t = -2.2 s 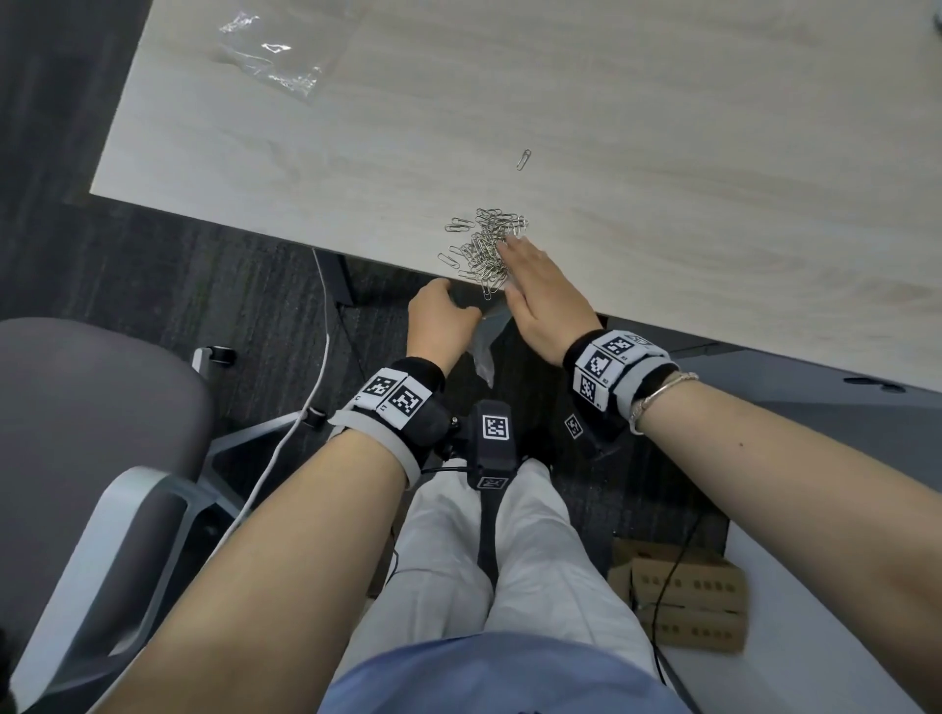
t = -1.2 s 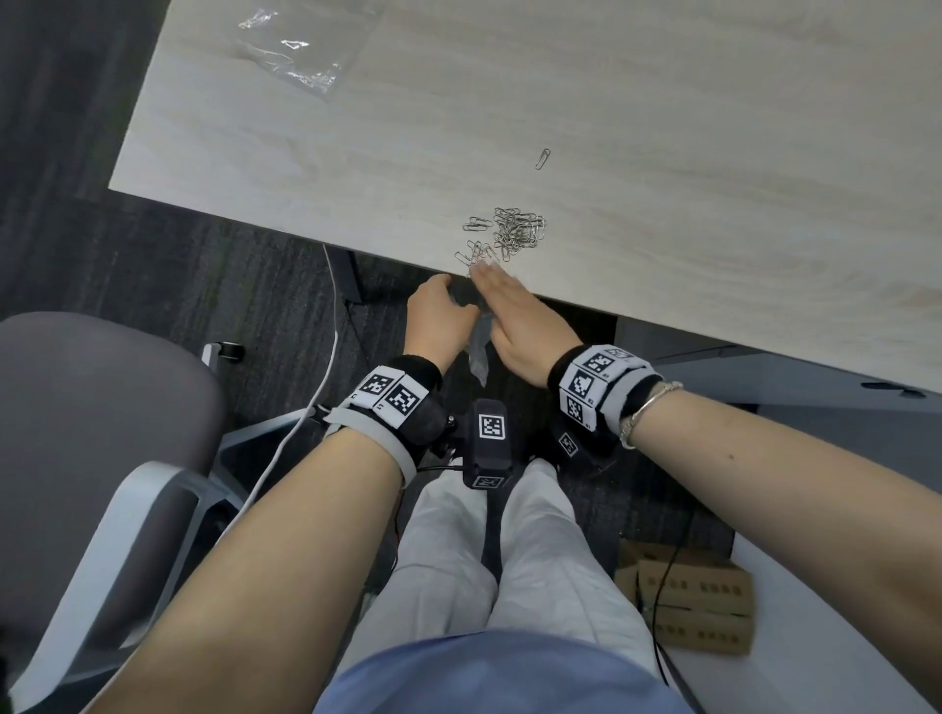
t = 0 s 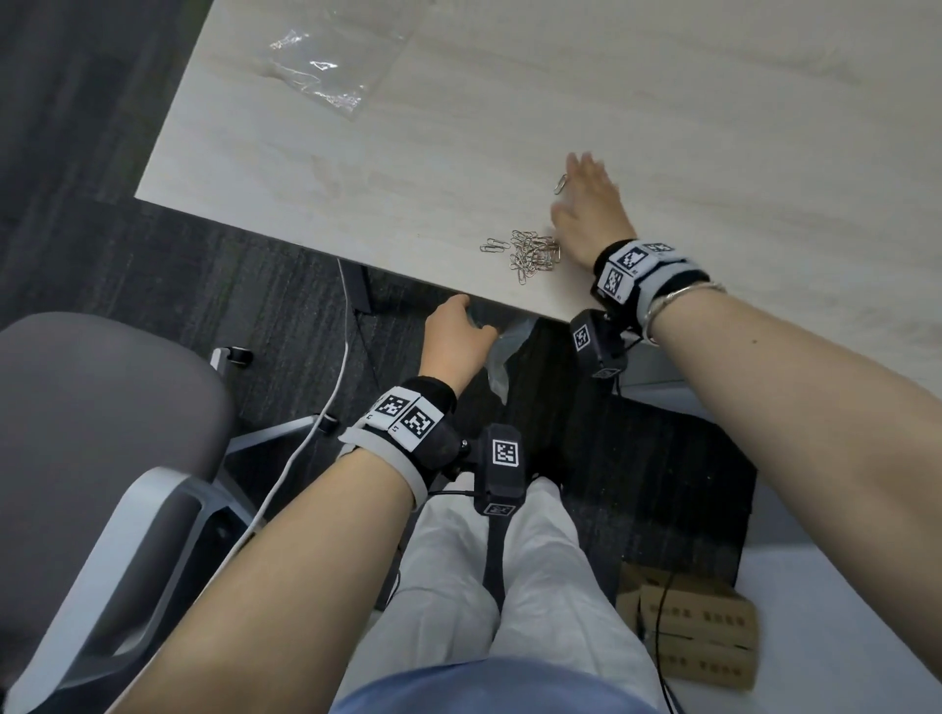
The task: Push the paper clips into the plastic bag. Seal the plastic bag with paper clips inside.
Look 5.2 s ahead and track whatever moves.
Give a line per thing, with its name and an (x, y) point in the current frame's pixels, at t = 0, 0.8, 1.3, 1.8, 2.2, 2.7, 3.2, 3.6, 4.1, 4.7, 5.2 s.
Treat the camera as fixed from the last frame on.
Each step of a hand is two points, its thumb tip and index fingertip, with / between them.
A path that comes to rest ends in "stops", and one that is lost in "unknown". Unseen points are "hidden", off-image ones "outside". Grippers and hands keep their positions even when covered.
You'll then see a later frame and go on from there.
pile of metal paper clips: (530, 253) (507, 285) (497, 284) (488, 283) (490, 304) (494, 335) (498, 372) (582, 383) (752, 226) (609, 202) (648, 135)
clear zip bag with blue seal: (505, 350) (510, 352) (511, 364) (500, 357) (487, 359) (490, 361) (505, 378) (598, 332) (776, 173) (648, 145) (680, 88)
left hand: (485, 327)/(488, 315) (495, 328)/(496, 310) (503, 332)/(494, 311) (488, 329)/(476, 305) (476, 328)/(475, 315) (458, 341)/(477, 315) (470, 322)/(515, 338) (546, 226)/(597, 257) (702, 123)/(672, 126) (623, 2)/outside outside
right hand: (560, 210)/(574, 162) (535, 293)/(515, 243) (534, 352)/(516, 286) (521, 306)/(499, 246) (512, 348)/(473, 302) (552, 346)/(521, 329) (561, 396)/(556, 386) (671, 274)/(681, 282) (889, 111)/(899, 137) (797, 115)/(811, 91) (810, 29)/(798, 43)

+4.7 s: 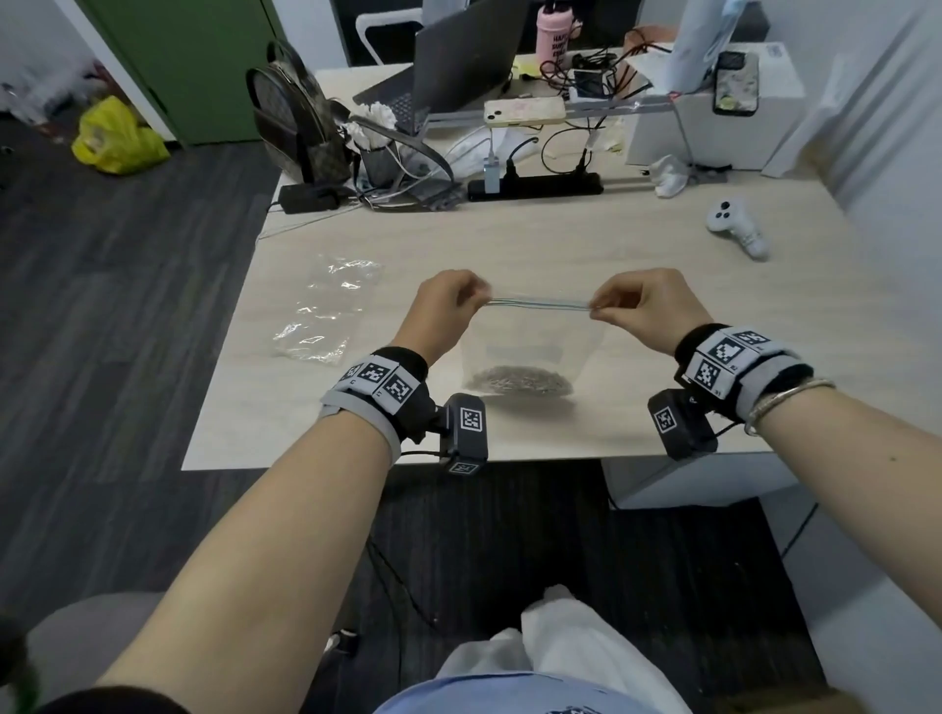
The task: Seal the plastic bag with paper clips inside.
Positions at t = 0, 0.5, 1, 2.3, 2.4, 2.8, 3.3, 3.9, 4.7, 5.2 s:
pile of metal paper clips: (520, 380) (531, 326) (551, 311) (529, 310) (529, 311) (526, 313) (522, 309) (530, 291) (541, 339) (540, 294)
clear zip bag with blue seal: (527, 347) (536, 303) (553, 287) (530, 287) (531, 288) (528, 287) (525, 281) (534, 273) (542, 334) (538, 285)
left hand: (485, 292)/(485, 287) (491, 263)/(488, 269) (555, 260)/(549, 259) (529, 255)/(522, 260) (516, 257)/(511, 259) (502, 255)/(496, 259) (485, 245)/(482, 250) (468, 259)/(483, 258) (497, 363)/(488, 341) (505, 300)/(491, 288)
right hand: (593, 316)/(593, 305) (586, 268)/(584, 274) (568, 261)/(573, 263) (543, 250)/(542, 254) (546, 247)/(546, 252) (551, 251)/(552, 255) (572, 244)/(574, 247) (594, 256)/(591, 246) (579, 366)/(574, 335) (569, 302)/(571, 305)

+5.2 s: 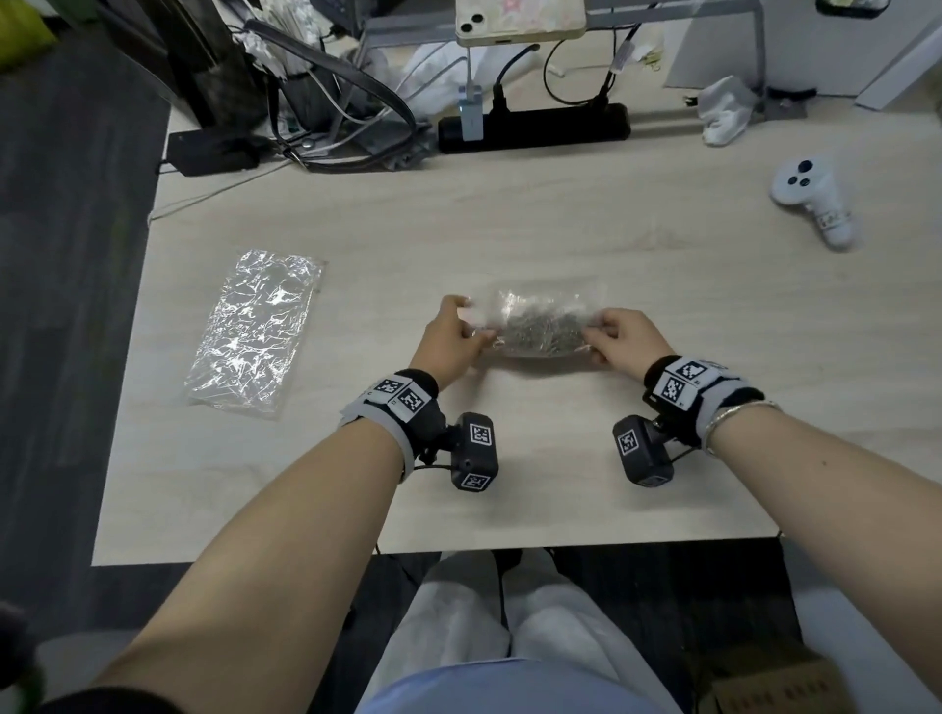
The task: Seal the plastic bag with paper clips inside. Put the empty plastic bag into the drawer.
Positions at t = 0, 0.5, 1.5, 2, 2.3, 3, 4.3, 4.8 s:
empty crinkled clear plastic bag: (256, 330) (256, 330) (293, 344) (317, 350) (343, 275) (625, 222) outside outside
left hand: (492, 332)/(474, 308) (444, 335)/(415, 310) (291, 364)/(289, 356) (279, 373)/(271, 371) (287, 313)/(288, 295) (552, 252)/(528, 233) outside outside
right hand: (581, 331)/(583, 331) (582, 327)/(604, 307) (422, 332)/(402, 329) (430, 346)/(412, 349) (432, 321)/(408, 316) (669, 262)/(732, 167) outside outside

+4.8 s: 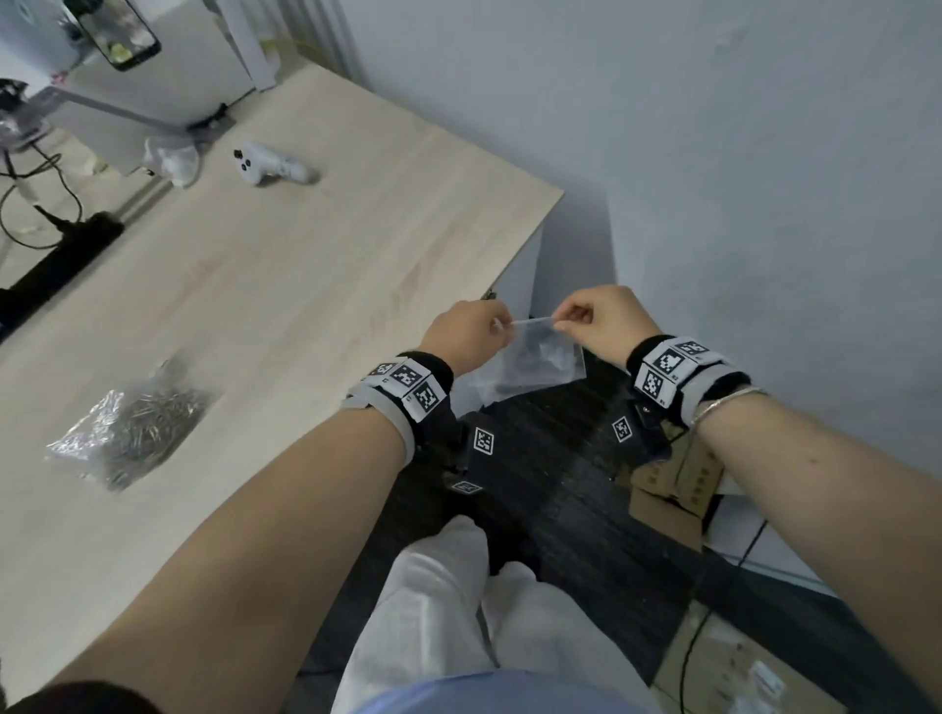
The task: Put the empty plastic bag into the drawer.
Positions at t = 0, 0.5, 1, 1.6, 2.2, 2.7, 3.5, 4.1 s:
empty crinkled clear plastic bag: (523, 361) (500, 379) (492, 377) (508, 372) (502, 361) (519, 311) (530, 339) hidden
white desk drawer: (518, 283) (518, 283) (496, 300) (525, 300) (548, 293) (566, 334) (565, 339) (518, 311)
left hand: (510, 329)/(507, 327) (480, 354)/(475, 364) (476, 356)/(471, 368) (489, 361)/(487, 366) (481, 335)/(474, 345) (486, 330)/(499, 306) (514, 334)/(514, 320) (473, 328)/(451, 298)
right hand: (563, 323)/(552, 320) (506, 306)/(513, 302) (485, 299)/(493, 299) (528, 319)/(546, 297) (567, 328)/(538, 314) (602, 362)/(583, 337) (592, 401)/(591, 365) (529, 364)/(519, 320)

